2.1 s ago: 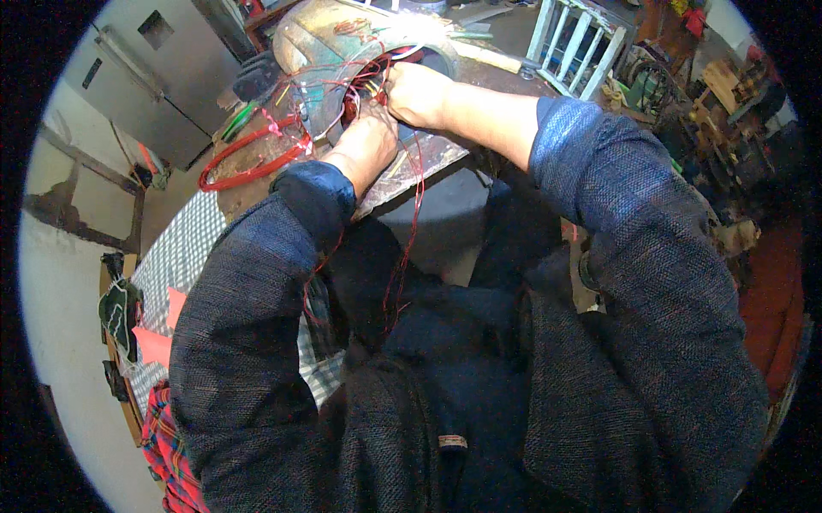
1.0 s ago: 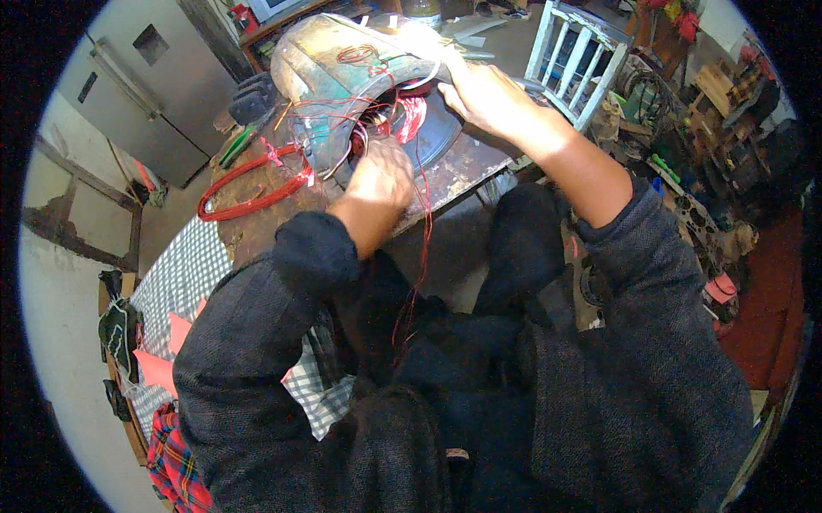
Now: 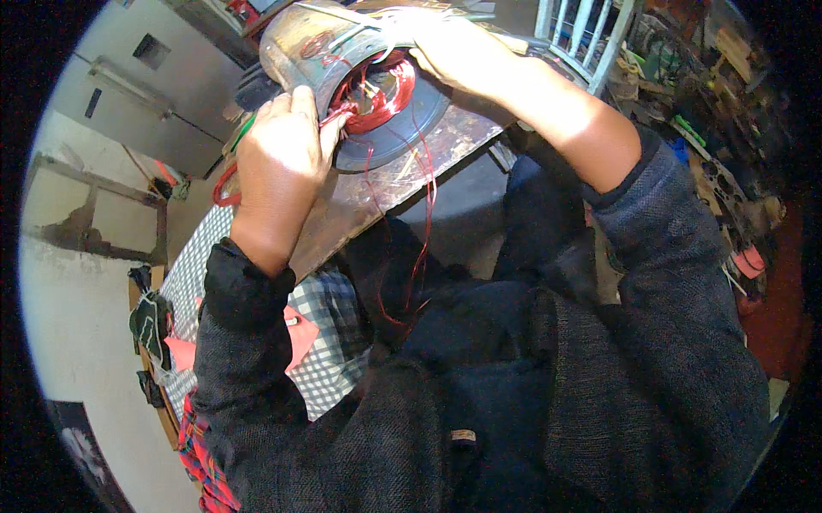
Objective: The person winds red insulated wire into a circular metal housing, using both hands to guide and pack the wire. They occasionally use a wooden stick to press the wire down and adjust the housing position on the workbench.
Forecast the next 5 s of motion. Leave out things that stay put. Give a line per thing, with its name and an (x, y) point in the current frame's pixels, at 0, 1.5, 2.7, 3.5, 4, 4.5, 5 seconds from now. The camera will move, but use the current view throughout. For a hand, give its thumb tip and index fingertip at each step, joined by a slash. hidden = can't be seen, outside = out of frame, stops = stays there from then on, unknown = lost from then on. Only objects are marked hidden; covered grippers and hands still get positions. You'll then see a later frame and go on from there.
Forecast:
green metal motor housing: (349, 71) (358, 67) (363, 72) (371, 68) (355, 61) (363, 79) (358, 71)
loose red lead wire: (329, 118) (270, 134) (258, 109) (314, 113) (253, 88) (275, 150) (205, 113)
left hand: (335, 115)/(309, 106) (292, 151)/(292, 139) (251, 117)/(256, 105) (317, 128)/(305, 94) (246, 100)/(251, 96) (263, 168)/(284, 148) (187, 138)/(205, 120)
right hand: (390, 27)/(359, 25) (448, 44)/(451, 19) (451, 43)/(453, 17) (460, 45)/(469, 17) (457, 47)/(462, 19) (449, 43)/(456, 18) (449, 46)/(451, 20)

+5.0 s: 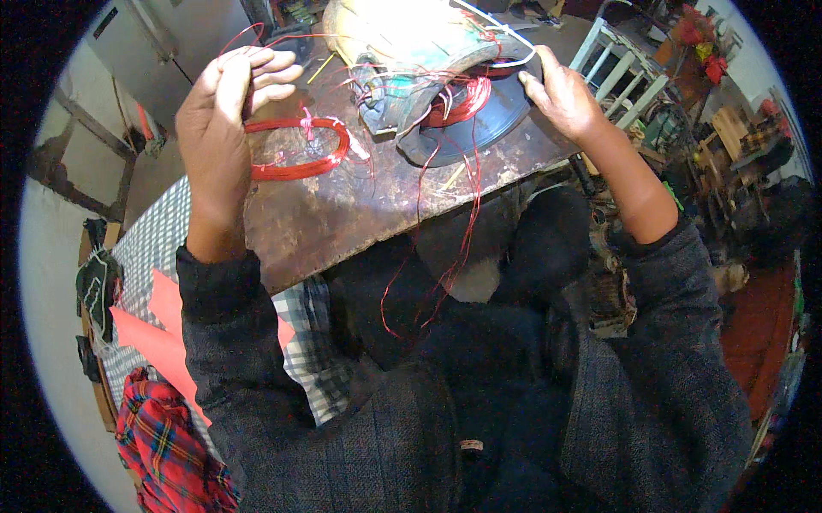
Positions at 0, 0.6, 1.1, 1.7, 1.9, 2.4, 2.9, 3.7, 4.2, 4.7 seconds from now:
green metal motor housing: (430, 67) (425, 68) (438, 69) (450, 75) (450, 76) (437, 77) (430, 75) (429, 75) (429, 63) (427, 70)
loose red lead wire: (267, 41) (383, 73) (378, 80) (497, 166) (418, 71) (355, 62) (367, 54) (355, 104) (331, 53) (363, 103)
left hand: (236, 60)/(265, 49) (383, 220)/(367, 129) (420, 144)/(387, 115) (467, 172)/(470, 175) (350, 67)/(389, 88) (346, 167)/(347, 163) (367, 106)/(337, 65) (373, 148)/(340, 117) (333, 56)/(303, 18) (396, 147)/(307, 117)
right hand: (522, 76)/(529, 52) (519, 76)/(524, 54) (519, 81)/(510, 42) (533, 68)/(508, 41) (531, 71)/(505, 40) (524, 80)/(529, 49) (521, 82)/(533, 54) (517, 74)/(523, 55) (515, 78)/(525, 53) (512, 74)/(517, 48)

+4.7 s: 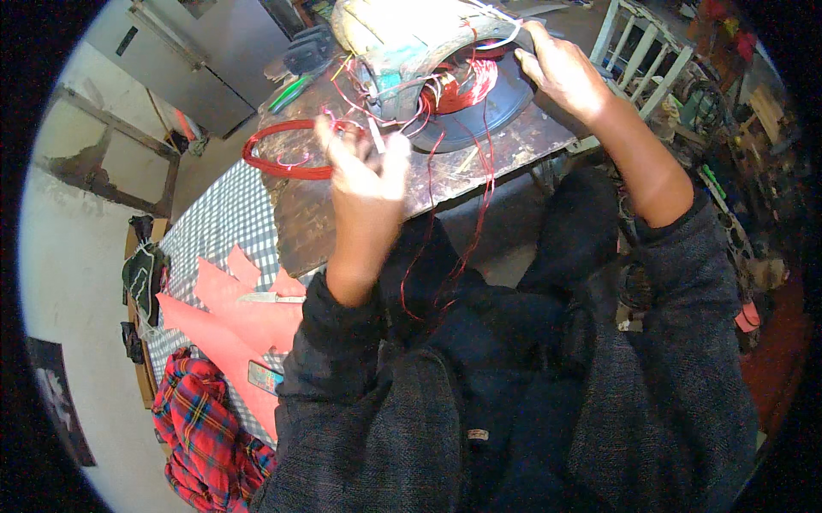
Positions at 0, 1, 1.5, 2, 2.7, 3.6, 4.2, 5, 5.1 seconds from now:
loose red lead wire: (353, 100) (354, 96) (364, 57) (377, 18) (372, 31) (362, 27) stops
left hand: (400, 135)/(319, 115) (349, 82)/(351, 67) (422, 16)/(432, 0) outside outside outside/(360, 11) outside/(374, 6) (322, 0)/(336, 12) (323, 1)/(336, 13)
right hand: (518, 54)/(521, 28) (523, 53)/(529, 26) (518, 50)/(522, 30) (520, 56)/(526, 34) (531, 62)/(535, 41) (535, 62)/(517, 40) (550, 53)/(531, 27) (558, 23)/(539, 11) (557, 20)/(536, 8)

